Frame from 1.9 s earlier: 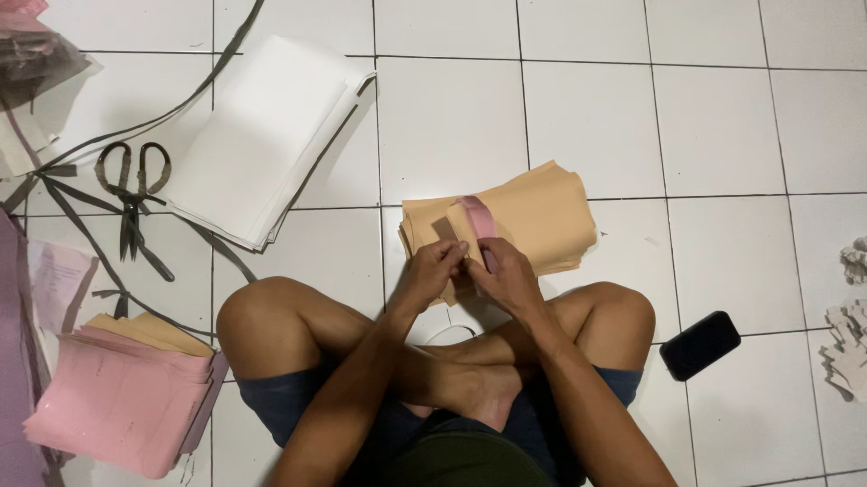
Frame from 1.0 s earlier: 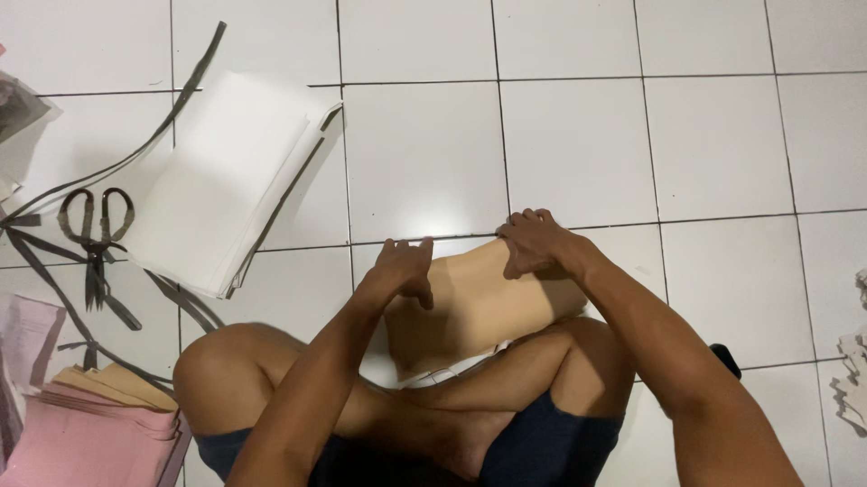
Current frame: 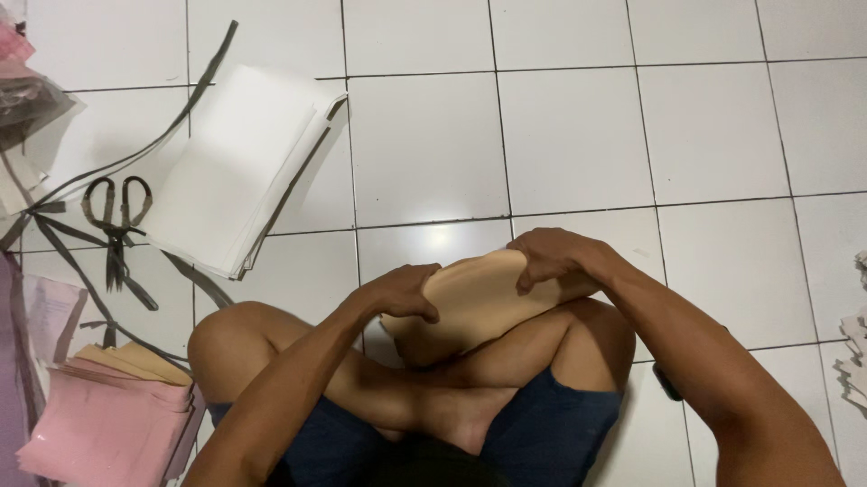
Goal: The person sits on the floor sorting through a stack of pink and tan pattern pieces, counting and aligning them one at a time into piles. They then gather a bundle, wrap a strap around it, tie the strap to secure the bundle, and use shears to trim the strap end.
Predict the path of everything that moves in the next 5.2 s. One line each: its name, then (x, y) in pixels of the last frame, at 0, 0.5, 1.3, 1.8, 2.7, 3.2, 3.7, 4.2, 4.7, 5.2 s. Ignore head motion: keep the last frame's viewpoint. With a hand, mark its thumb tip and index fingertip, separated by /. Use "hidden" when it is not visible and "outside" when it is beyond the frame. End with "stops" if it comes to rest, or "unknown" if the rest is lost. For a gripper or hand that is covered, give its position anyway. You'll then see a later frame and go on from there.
large stack of pink and tan pattern pieces: (485, 300) (463, 228) (472, 234) (473, 240) (467, 244) stops
left hand: (433, 323)/(441, 288) (409, 272)/(420, 248) (382, 247)/(376, 238) (391, 247)/(397, 248) (371, 234)/(389, 237) (380, 239)/(390, 247) (378, 244)/(386, 249) (378, 242)/(390, 243) (381, 237)/(394, 242) (378, 237)/(372, 228)
right hand: (524, 293)/(503, 272) (520, 262)/(505, 239) (407, 259)/(416, 238) (398, 268)/(413, 250) (408, 234)/(405, 215) (392, 243)/(404, 245) (394, 254)/(410, 249) (399, 246)/(410, 246) (388, 250)/(401, 247) (400, 244)/(414, 248)

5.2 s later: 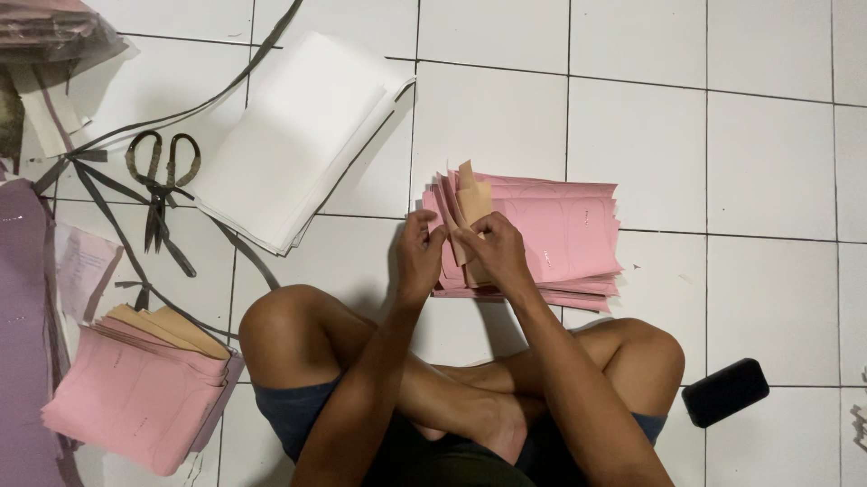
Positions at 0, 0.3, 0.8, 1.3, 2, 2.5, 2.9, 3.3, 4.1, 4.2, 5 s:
small batch of pink pattern pieces: hidden hidden hidden hidden hidden (535, 227) (678, 103) (579, 106) (560, 105) stops
left hand: (445, 222)/(436, 211) (446, 221)/(443, 241) (453, 228)/(461, 220) (433, 224)/(448, 219) (444, 226)/(448, 231) (462, 220)/(460, 192) (593, 71)/(607, 33) (493, 82)/(454, 63) (452, 226)/(463, 222) (463, 230)/(466, 222) (475, 234)/(456, 228)
right hand: (460, 231)/(473, 237) (469, 227)/(474, 229) (476, 221)/(485, 222) (468, 226)/(475, 209) (468, 235)/(469, 218) (496, 311)/(491, 302) (498, 327)/(493, 319) (499, 322)/(497, 308) (462, 243)/(480, 233) (475, 237)/(476, 235) (488, 234)/(485, 245)

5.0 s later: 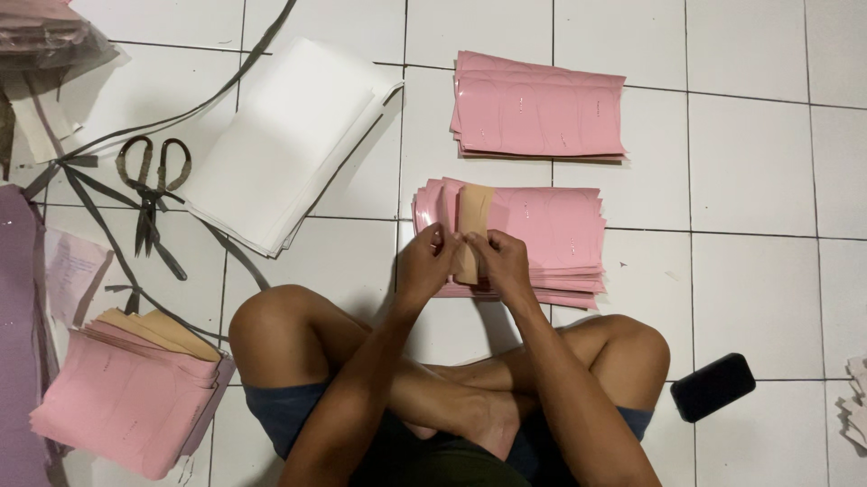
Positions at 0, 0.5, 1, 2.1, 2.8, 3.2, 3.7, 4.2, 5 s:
left hand: (459, 235)/(441, 230) (443, 234)/(440, 254) (447, 227)/(445, 243) (446, 221)/(441, 221) (434, 238)/(415, 224) (443, 221)/(443, 228) (445, 220)/(446, 228) (440, 220)/(440, 220) (444, 222)/(443, 219)
right hand: (473, 235)/(470, 247) (476, 231)/(486, 218) (471, 230)/(481, 231) (472, 228)/(476, 239) (501, 235)/(508, 214) (500, 242)/(489, 234) (459, 236)/(465, 236) (477, 232)/(491, 211) (457, 237)/(463, 240)

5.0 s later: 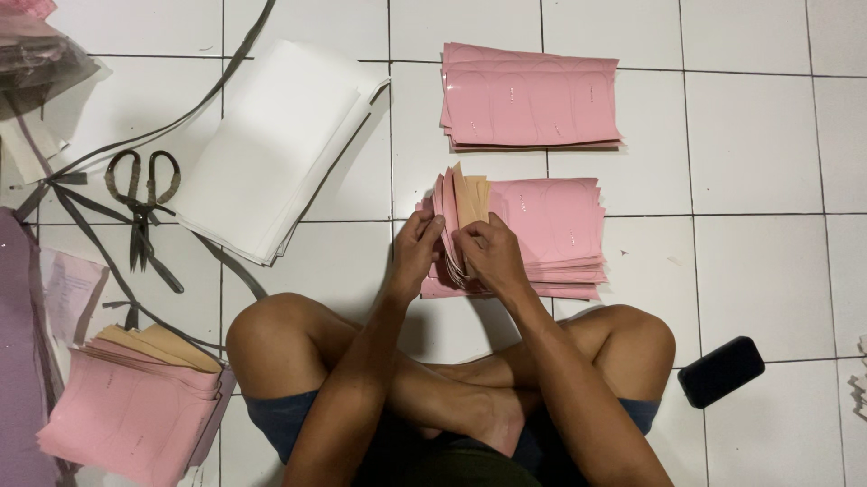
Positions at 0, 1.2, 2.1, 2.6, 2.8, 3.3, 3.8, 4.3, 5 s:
large stack of pink and tan pattern pieces: (515, 237) (516, 237) (513, 236) (515, 235) (516, 235) (515, 235) (516, 234) (511, 234) (531, 254)
left hand: (440, 218)/(439, 215) (439, 219)/(439, 215) (454, 230)/(443, 214) (447, 228)/(440, 215) (440, 221)/(440, 218) (445, 221)/(442, 216) (450, 222)/(439, 214) (439, 222)/(410, 202) (478, 192)/(486, 166)
right hand: (454, 233)/(461, 236) (454, 232)/(462, 236) (474, 229)/(464, 230) (457, 238)/(464, 240) (467, 236)/(481, 206) (453, 234)/(459, 233) (459, 236)/(459, 228) (478, 235)/(486, 235) (482, 313)/(474, 303)

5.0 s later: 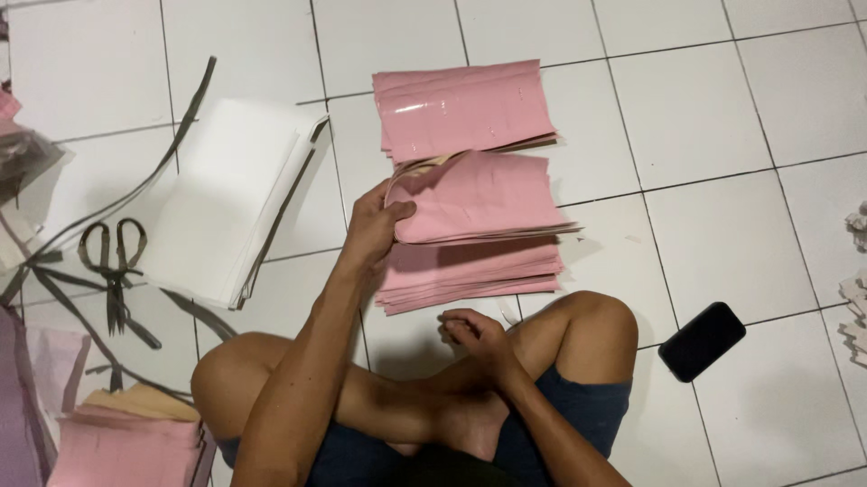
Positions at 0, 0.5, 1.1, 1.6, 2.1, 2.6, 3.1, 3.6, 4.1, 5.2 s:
large stack of pink and tan pattern pieces: (470, 266) (470, 266) (459, 247) (480, 245) stops
small batch of pink pattern pieces: (477, 198) (481, 79) (463, 107) stops
left hand: (412, 206)/(418, 181) (391, 96)/(369, 91) (397, 244)/(395, 247) (411, 244)/(421, 251) (412, 247)/(420, 247) (413, 250)/(416, 250) (416, 252)/(417, 246) (410, 251)/(421, 247) (415, 250)/(428, 249) (421, 251)/(431, 252)
right hand: (449, 322)/(442, 313) (450, 320)/(442, 311) (410, 269)/(423, 246) (415, 266)/(436, 247) (433, 250)/(439, 259) (424, 264)/(429, 257) (436, 252)/(446, 252) (421, 268)/(437, 252) (438, 251)/(446, 255) (434, 260)/(448, 257)

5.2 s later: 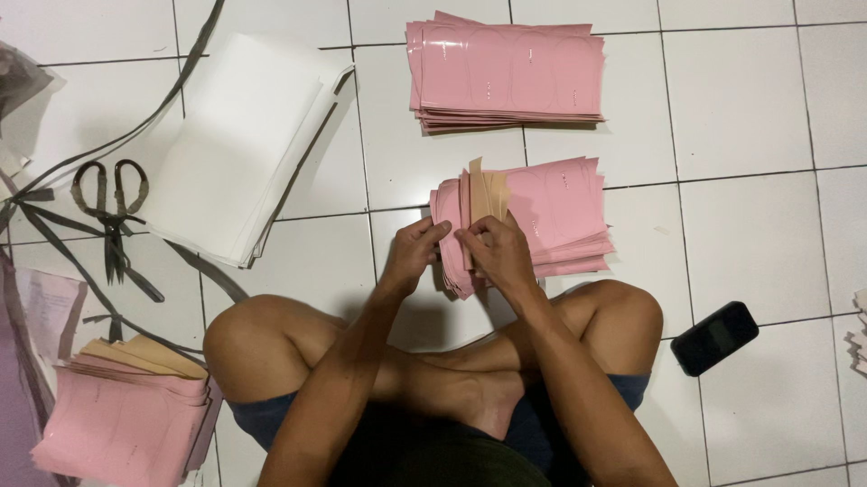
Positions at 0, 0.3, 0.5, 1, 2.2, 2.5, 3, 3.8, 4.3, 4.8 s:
large stack of pink and tan pattern pieces: (522, 223) (522, 223) (526, 223) (528, 224) (528, 222) (531, 221) (530, 219) (527, 219) (545, 238) (545, 238)
small batch of pink pattern pieces: hidden hidden hidden hidden hidden hidden hidden hidden (549, 178) (517, 43)
left hand: (445, 224)/(454, 226) (443, 219)/(455, 226) (447, 222)/(456, 233) (450, 227)/(458, 225) (446, 223)/(459, 225) (449, 225)/(457, 221) (448, 223)/(456, 223) (448, 216)/(456, 219) (466, 180)/(470, 156) (417, 50)/(401, 43)
right hand: (459, 235)/(473, 233) (481, 231)/(484, 215) (462, 241)/(472, 228) (458, 242)/(472, 238) (457, 245)/(472, 235) (462, 239)/(467, 236) (464, 235)/(467, 228) (457, 251)/(455, 233) (477, 305)/(473, 294) (477, 297)/(476, 285)

